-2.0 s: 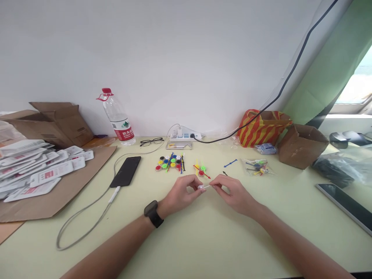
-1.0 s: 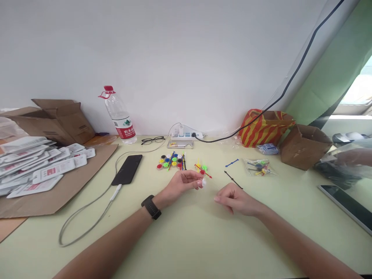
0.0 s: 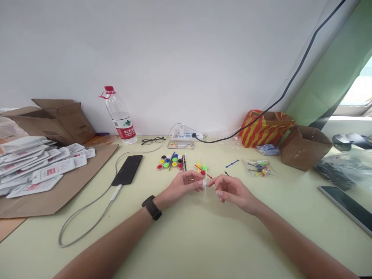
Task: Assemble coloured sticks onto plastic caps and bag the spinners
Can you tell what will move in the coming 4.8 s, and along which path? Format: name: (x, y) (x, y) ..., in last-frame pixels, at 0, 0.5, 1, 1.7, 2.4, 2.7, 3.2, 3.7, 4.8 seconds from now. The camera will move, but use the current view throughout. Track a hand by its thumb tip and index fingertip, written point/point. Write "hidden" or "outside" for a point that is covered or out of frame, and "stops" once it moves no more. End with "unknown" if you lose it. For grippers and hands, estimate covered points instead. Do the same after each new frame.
white plastic spinner: (205, 183) (204, 184) (205, 185) (206, 184) (205, 186) (205, 188) (207, 190) (208, 192) (209, 186)
left hand: (204, 183)/(205, 181) (204, 183)/(205, 181) (205, 185)/(206, 184) (205, 184)/(205, 183) (205, 184)/(206, 186) (206, 185)/(206, 187) (208, 188)/(207, 190) (209, 191)/(209, 191) (208, 188)/(209, 185)
right hand: (218, 192)/(217, 192) (218, 191)/(215, 189) (215, 201)/(216, 165) (211, 196)/(204, 178) (215, 193)/(213, 168) (217, 189)/(230, 201) (217, 187)/(220, 184) (215, 191)/(216, 184) (217, 189)/(216, 193)

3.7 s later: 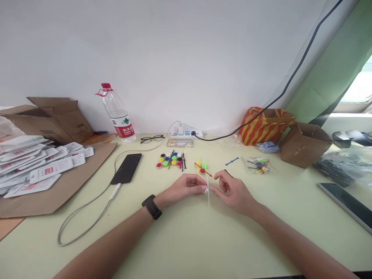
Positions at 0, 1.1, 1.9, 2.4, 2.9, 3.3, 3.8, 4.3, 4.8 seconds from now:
white plastic spinner: (208, 190) (208, 185) (203, 181) (199, 164) stops
black pointer stick: (229, 174) (229, 174) (233, 177) (235, 178) (234, 173) (243, 183) (231, 182) (224, 180) (223, 181)
black plastic cap: hidden hidden hidden (239, 191) (239, 191) (239, 186) (221, 185) (205, 185) (207, 186)
left hand: (208, 189)/(208, 189) (208, 186)/(208, 184) (203, 190)/(205, 190) (205, 194)/(208, 179) (204, 193)/(209, 187) (204, 193)/(209, 187) (210, 190)/(214, 186) (208, 185)/(210, 185) (208, 185)/(211, 185)
right hand: (214, 189)/(216, 182) (216, 188)/(216, 191) (224, 174)/(225, 178) (235, 175)/(236, 178) (235, 175)/(236, 177) (236, 193)/(241, 186) (222, 192)/(221, 186) (221, 183)/(212, 177) (224, 182)/(211, 166)

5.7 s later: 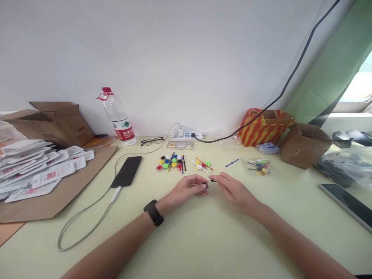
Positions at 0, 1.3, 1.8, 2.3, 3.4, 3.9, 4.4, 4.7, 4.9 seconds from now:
black pointer stick: (213, 181) (211, 189) (203, 192) (206, 192) (207, 184) (206, 185) (208, 186) (209, 190) (209, 190)
left hand: (208, 186)/(209, 185) (213, 194)/(216, 188) (209, 195)/(214, 191) (208, 197)/(212, 194) (204, 185)/(202, 182) (205, 185)/(201, 183) (206, 188)/(203, 185) (208, 193)/(204, 188) (208, 193)/(205, 189)
right hand: (221, 183)/(210, 180) (214, 190)/(208, 187) (213, 192)/(209, 186) (214, 190)/(209, 185) (220, 184)/(216, 166) (229, 174)/(216, 176) (215, 187)/(225, 194) (213, 190)/(227, 195) (214, 191)/(226, 196)

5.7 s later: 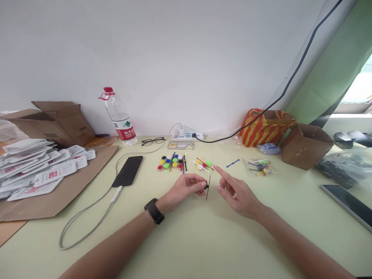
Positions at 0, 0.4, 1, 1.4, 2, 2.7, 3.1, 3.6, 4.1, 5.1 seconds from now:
right hand: (220, 189)/(215, 167) (220, 191)/(236, 204) (218, 193)/(222, 202) (220, 190)/(217, 183) (218, 194)/(216, 170) (214, 194)/(213, 182) (216, 192)/(215, 179) (223, 179)/(217, 171) (215, 187)/(216, 177) (220, 178)/(219, 167)

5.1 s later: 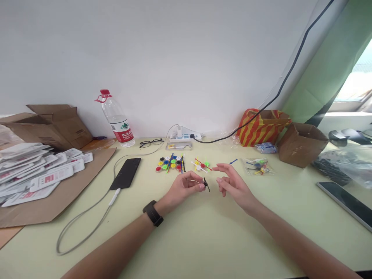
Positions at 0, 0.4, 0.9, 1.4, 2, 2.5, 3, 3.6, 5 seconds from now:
black pointer stick: (207, 185) (206, 185) (209, 189) (207, 187) (207, 186) (209, 192) (209, 179) (212, 165) (212, 165)
black plastic cap: (205, 184) (205, 184) (208, 187) (205, 186) (205, 186) (207, 189) (211, 182) (212, 166) (212, 166)
blue pointer stick: (233, 161) (233, 161) (233, 161) (233, 161) (233, 161) (233, 161) (233, 161) (233, 161) (226, 189)
left hand: (205, 187)/(201, 183) (205, 185)/(201, 183) (207, 191)/(207, 186) (206, 187)/(206, 185) (205, 186)/(204, 184) (207, 191)/(206, 189) (207, 188)/(204, 183) (207, 189)/(205, 187) (210, 195)/(207, 192)
right hand: (218, 178)/(217, 168) (225, 170)/(217, 170) (210, 190)/(210, 174) (216, 188)/(217, 166) (214, 184)/(215, 176) (210, 193)/(209, 175) (215, 184)/(213, 173) (225, 171)/(225, 170) (227, 187)/(220, 182)

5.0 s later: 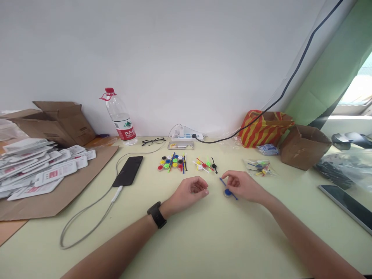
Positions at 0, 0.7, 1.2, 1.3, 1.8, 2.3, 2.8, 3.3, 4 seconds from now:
blue pointer stick: (228, 188) (224, 182) (219, 181) (217, 184) (214, 188) (214, 189) (211, 190) (208, 193) (209, 184)
blue plastic cap: (228, 192) (209, 197) (204, 188) (205, 189) (206, 189) (207, 189) (206, 191) (209, 189) (205, 182)
left hand: (211, 195)/(209, 192) (212, 202)/(216, 199) (211, 197)/(207, 189) (212, 199)/(209, 189) (212, 196)/(213, 190) (212, 196)/(214, 191) (210, 195)/(211, 193) (209, 191)/(208, 190) (206, 186)/(205, 180)
right hand: (228, 187)/(222, 182) (224, 183)/(218, 177) (218, 181)/(214, 174) (216, 185)/(210, 179) (212, 191)/(203, 187) (213, 192)/(203, 185) (215, 193)/(206, 186) (216, 188)/(211, 179) (217, 187)/(225, 161)

